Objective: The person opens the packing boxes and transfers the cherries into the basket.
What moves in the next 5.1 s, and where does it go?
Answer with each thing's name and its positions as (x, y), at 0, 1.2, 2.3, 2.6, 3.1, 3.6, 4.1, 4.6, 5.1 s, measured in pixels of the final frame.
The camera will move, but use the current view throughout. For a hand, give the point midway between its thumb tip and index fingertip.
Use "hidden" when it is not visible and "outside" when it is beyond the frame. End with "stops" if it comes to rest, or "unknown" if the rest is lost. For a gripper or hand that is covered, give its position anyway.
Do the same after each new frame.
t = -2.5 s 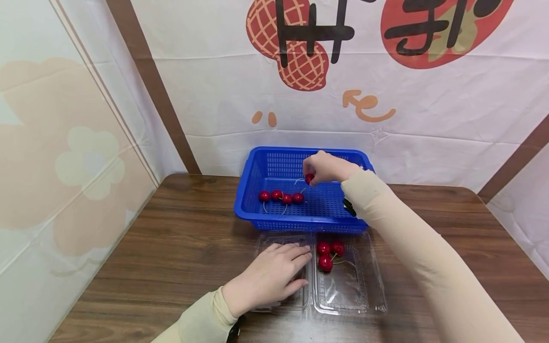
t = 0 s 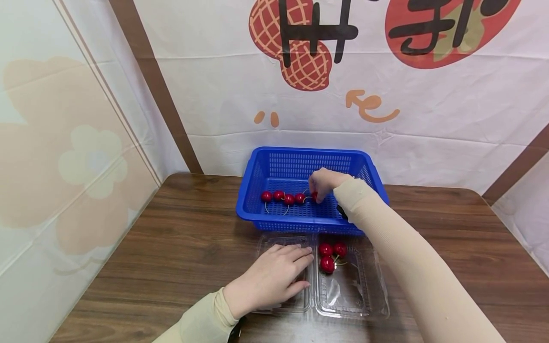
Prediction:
right hand: (303, 198) (299, 198) (298, 197) (299, 193) (303, 187) (307, 183) (314, 182) (326, 185) (339, 193)

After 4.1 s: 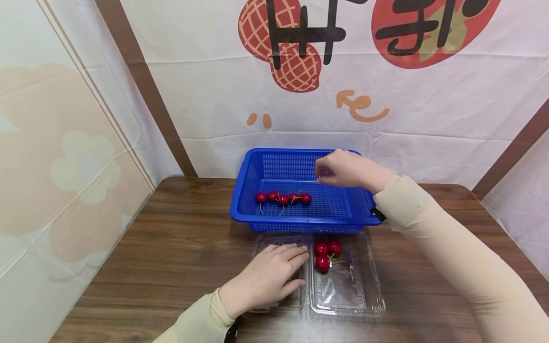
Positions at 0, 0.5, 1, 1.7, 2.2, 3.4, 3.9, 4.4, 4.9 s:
right hand: (306, 182) (317, 184) (330, 192) (343, 206) (341, 222) (326, 251) (328, 249) (327, 250) (325, 255)

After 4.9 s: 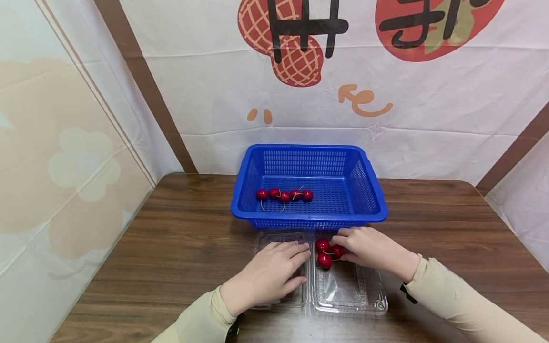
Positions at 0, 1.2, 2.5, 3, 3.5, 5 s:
red cherry with stem: (339, 251) (341, 255) (350, 242) (353, 233) (352, 225) (338, 194)
right hand: (326, 253) (327, 257) (335, 246) (338, 238) (337, 228) (323, 199)

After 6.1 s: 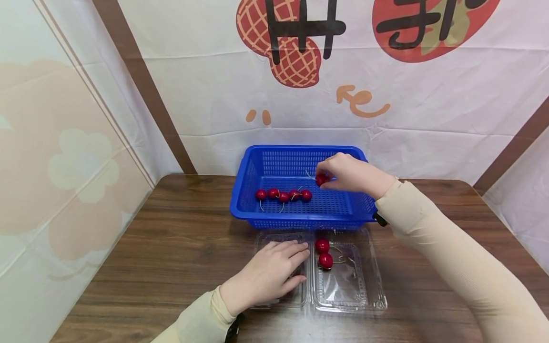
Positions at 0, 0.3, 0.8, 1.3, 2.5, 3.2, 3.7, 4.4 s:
red cherry with stem: (322, 179) (315, 177) (310, 176) (314, 177) (318, 181) (319, 188) (318, 192) (317, 193)
right hand: (307, 185) (301, 183) (296, 181) (300, 180) (306, 185) (307, 191) (306, 194) (304, 195)

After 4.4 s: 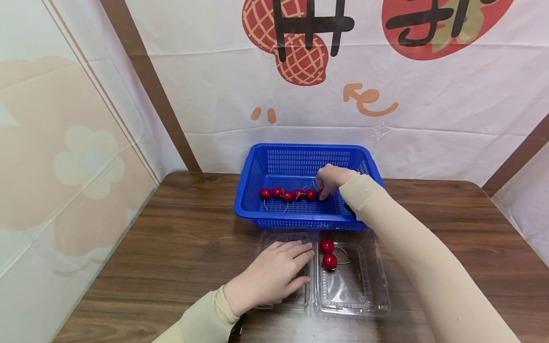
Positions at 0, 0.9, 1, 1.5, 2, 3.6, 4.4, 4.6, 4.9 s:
right hand: (308, 195) (308, 194) (308, 194) (310, 190) (315, 181) (328, 192) (335, 213) (334, 218) (331, 228)

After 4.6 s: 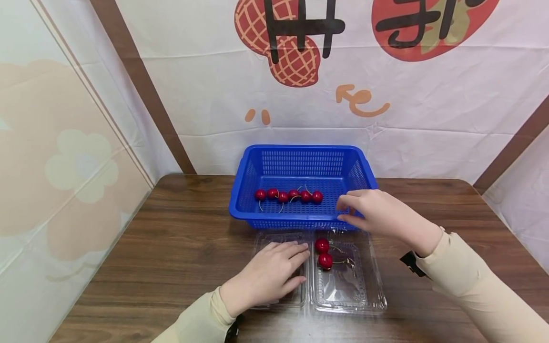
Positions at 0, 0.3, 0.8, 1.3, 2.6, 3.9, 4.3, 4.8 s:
red cherry with stem: (325, 261) (325, 261) (325, 261) (325, 261) (325, 262) (326, 260) (328, 256) (331, 249)
right hand: (328, 217) (324, 227) (321, 248) (318, 254) (313, 265) (313, 261) (315, 256) (318, 252)

